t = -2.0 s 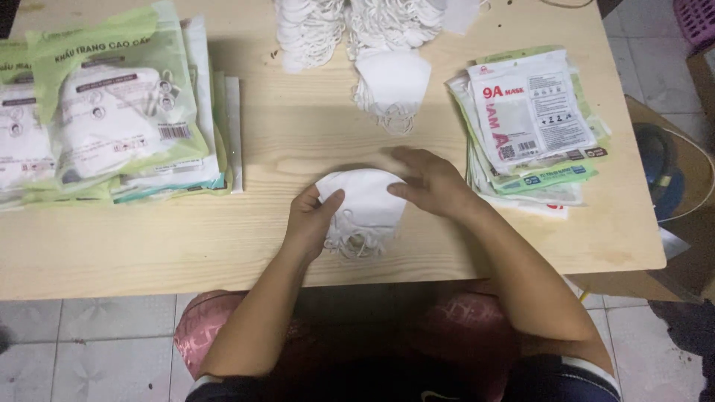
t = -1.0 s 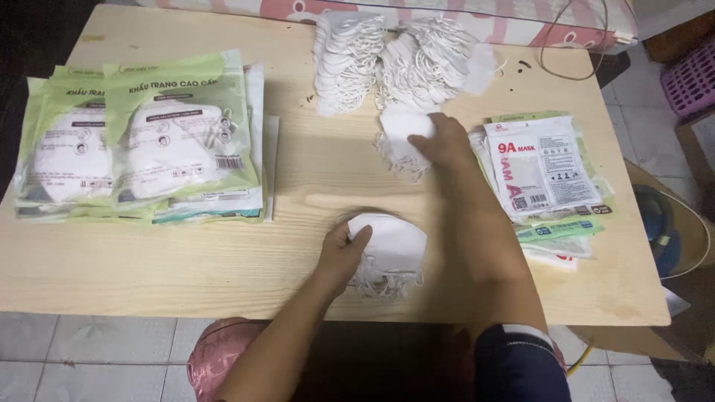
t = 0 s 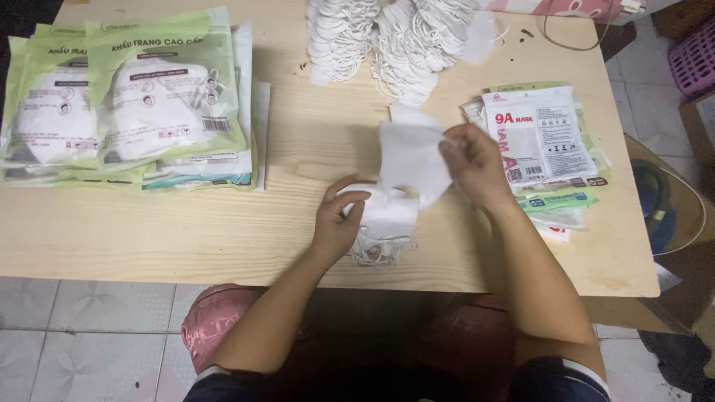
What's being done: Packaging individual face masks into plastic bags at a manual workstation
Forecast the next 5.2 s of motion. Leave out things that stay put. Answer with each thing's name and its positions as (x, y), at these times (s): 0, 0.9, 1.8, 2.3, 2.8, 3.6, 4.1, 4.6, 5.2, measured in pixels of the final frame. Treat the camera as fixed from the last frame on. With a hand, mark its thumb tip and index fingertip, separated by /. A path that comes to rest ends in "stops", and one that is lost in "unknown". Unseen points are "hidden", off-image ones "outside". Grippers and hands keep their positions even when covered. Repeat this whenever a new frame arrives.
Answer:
white folded face mask: (414, 160) (384, 210) hidden hidden hidden hidden hidden hidden hidden
white folded face mask: hidden (412, 130) (413, 183) (387, 209) (412, 196) (388, 211) (390, 211) (389, 212) hidden
white folded face mask: hidden hidden (413, 128) (413, 128) (413, 128) (413, 128) (412, 130) (413, 140) (390, 210)
left hand: (361, 199)/(369, 192) (354, 189)/(363, 190) (351, 185)/(364, 186) (344, 181)/(361, 177) (349, 181)/(365, 179) (365, 200)/(364, 183) (366, 202)/(376, 197) (365, 203)/(372, 197) (357, 191)/(365, 185)
right hand: (439, 145)/(440, 137) (419, 135)/(442, 105) (437, 164)/(444, 150) (404, 190)/(409, 181) (424, 174)/(426, 165) (423, 142)/(432, 130) (430, 144)/(443, 121) (444, 131)/(448, 124) (402, 189)/(403, 185)

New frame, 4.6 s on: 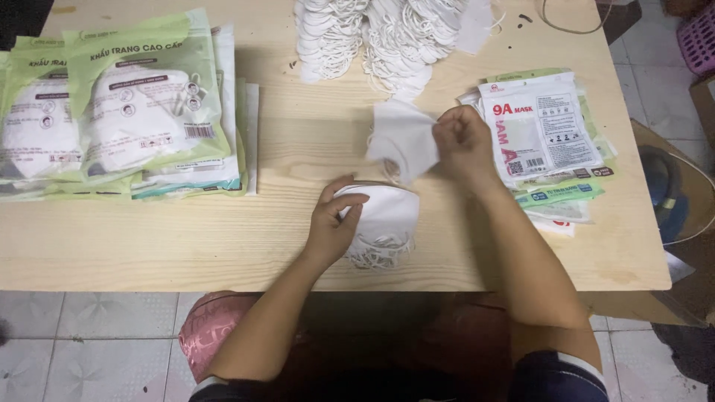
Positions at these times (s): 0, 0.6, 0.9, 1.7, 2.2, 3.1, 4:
stack of white face masks: (381, 224) (381, 226) (381, 224) (412, 160) (401, 148) stops
white folded face mask: (404, 138) (383, 212) (380, 213) (360, 205) (364, 208) hidden hidden
white folded face mask: hidden hidden hidden (401, 150) (401, 149) (369, 213) (370, 212)
left hand: (359, 204)/(367, 197) (351, 192)/(359, 185) (337, 196)/(351, 191) (322, 182)/(331, 181) (328, 190)/(340, 192) (333, 191)/(347, 188) (337, 192)/(350, 186)
right hand: (439, 126)/(443, 119) (398, 187)/(399, 183) (390, 193)/(388, 167) (412, 162)/(415, 124) (425, 143)/(421, 136) (377, 191)/(374, 187) (411, 163)/(421, 135)

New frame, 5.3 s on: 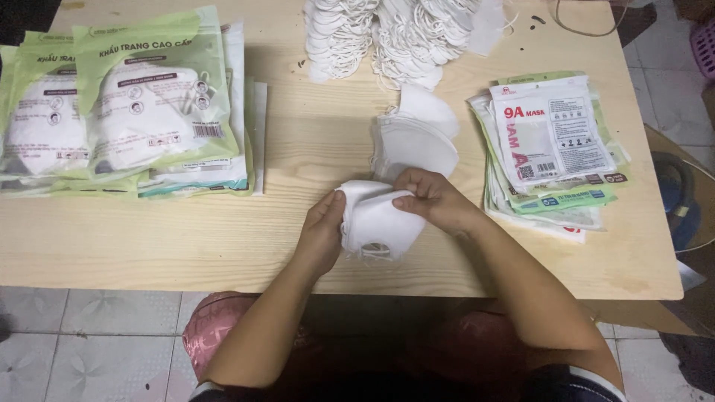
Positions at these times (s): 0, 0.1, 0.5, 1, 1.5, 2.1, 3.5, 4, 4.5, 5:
white folded face mask: (383, 222) (383, 221) (377, 216) (373, 212) (374, 216) (374, 216) hidden hidden hidden hidden
white folded face mask: (416, 146) (416, 146) (416, 146) (416, 146) (416, 146) (410, 151) (376, 210) (374, 209) hidden hidden
white folded face mask: hidden hidden hidden hidden hidden hidden (411, 149) (417, 148) (379, 208) (378, 210)
right hand: (395, 200)/(396, 193) (394, 200)/(396, 194) (396, 200)/(396, 192) (386, 195)/(389, 191) (403, 189)/(407, 170) (432, 165)/(444, 137) (428, 170)/(438, 141) (453, 143)/(451, 138) (405, 194)/(407, 191) (429, 162)/(433, 147)

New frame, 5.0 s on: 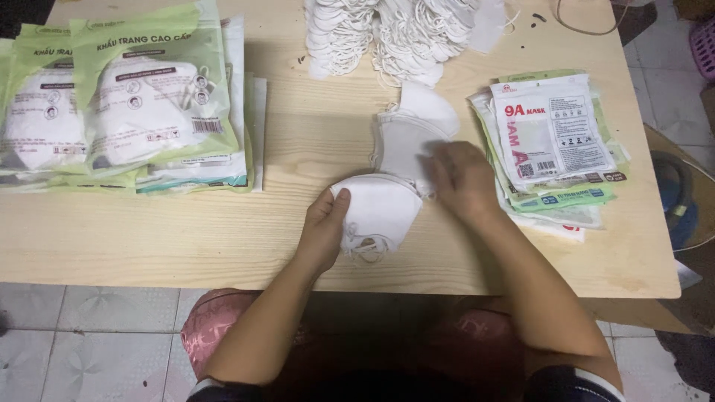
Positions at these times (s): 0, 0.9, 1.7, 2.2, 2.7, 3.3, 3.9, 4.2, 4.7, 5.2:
white folded face mask: (411, 146) (418, 145) (373, 203) (376, 209) (378, 212) hidden hidden hidden hidden hidden
white folded face mask: hidden hidden (414, 148) (414, 148) (414, 151) (399, 182) (377, 216) stops
left hand: (343, 191)/(354, 185) (342, 191)/(353, 187) (340, 187)/(351, 183) (347, 193)/(346, 173) (349, 202)/(364, 191) (336, 185)/(356, 187) (348, 193)/(358, 195) stops
right hand: (430, 160)/(434, 146) (443, 153)/(444, 143) (396, 199)/(392, 173) (431, 175)/(445, 144) (434, 166)/(439, 153) (421, 182)/(430, 163) (396, 205)/(399, 191) (390, 203)/(389, 193) (429, 172)/(443, 139) (427, 174)/(441, 142)

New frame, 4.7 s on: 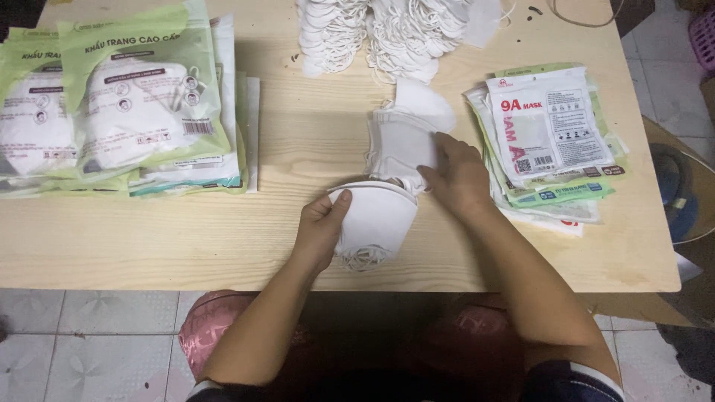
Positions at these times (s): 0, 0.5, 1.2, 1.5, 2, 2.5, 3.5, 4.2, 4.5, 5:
white folded face mask: (404, 146) (409, 145) (425, 151) (404, 173) (444, 171) (378, 202) (378, 195) (375, 199) (369, 205) (380, 211)
left hand: (348, 191)/(357, 195) (347, 189)/(358, 193) (341, 184)/(357, 190) (337, 185)/(356, 190) (337, 188)/(353, 194) (324, 184)/(352, 186) (322, 180)/(347, 180) (342, 191)/(345, 186) (352, 194)/(350, 186) (358, 205)/(366, 203)
right hand: (425, 168)/(438, 135) (423, 170)/(437, 138) (442, 154)/(451, 150) (421, 168)/(424, 141) (457, 163)/(459, 141) (390, 189)/(394, 180) (403, 183)/(405, 176) (399, 188)/(396, 180) (383, 198)/(380, 189) (424, 171)/(438, 140)

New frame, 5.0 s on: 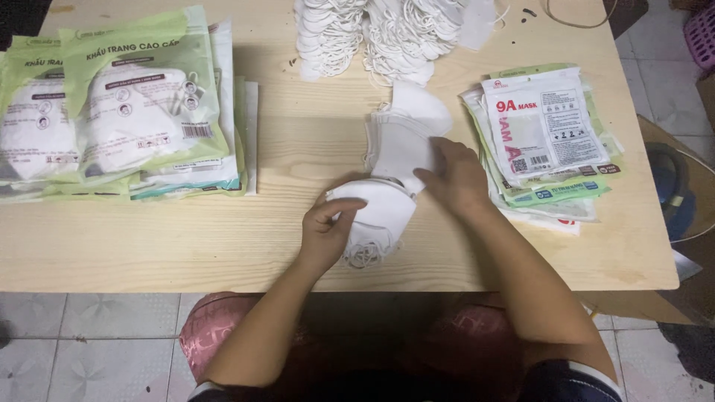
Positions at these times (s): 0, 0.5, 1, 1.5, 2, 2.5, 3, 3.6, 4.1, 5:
white folded face mask: (406, 147) (406, 147) (402, 148) (405, 148) (424, 140) (362, 210) (367, 210) (365, 208) (363, 206) hidden
white folded face mask: hidden hidden hidden hidden hidden (404, 147) (404, 147) (404, 147) (403, 151) (374, 199)
left hand: (355, 205)/(363, 203) (354, 205)/(360, 197) (354, 205)/(360, 196) (355, 205)/(361, 196) (351, 205)/(357, 194) (340, 193)/(350, 196) (344, 193)/(352, 190) (345, 197)/(349, 188) (330, 193)/(347, 189) (329, 187)/(346, 182)
right hand: (421, 171)/(434, 141) (420, 172)/(432, 144) (424, 173)/(429, 151) (421, 177)/(431, 149) (454, 152)/(462, 120) (389, 215)/(373, 195) (418, 174)/(432, 144) (422, 169)/(435, 142) (431, 162)/(430, 149) (400, 179)/(399, 173)

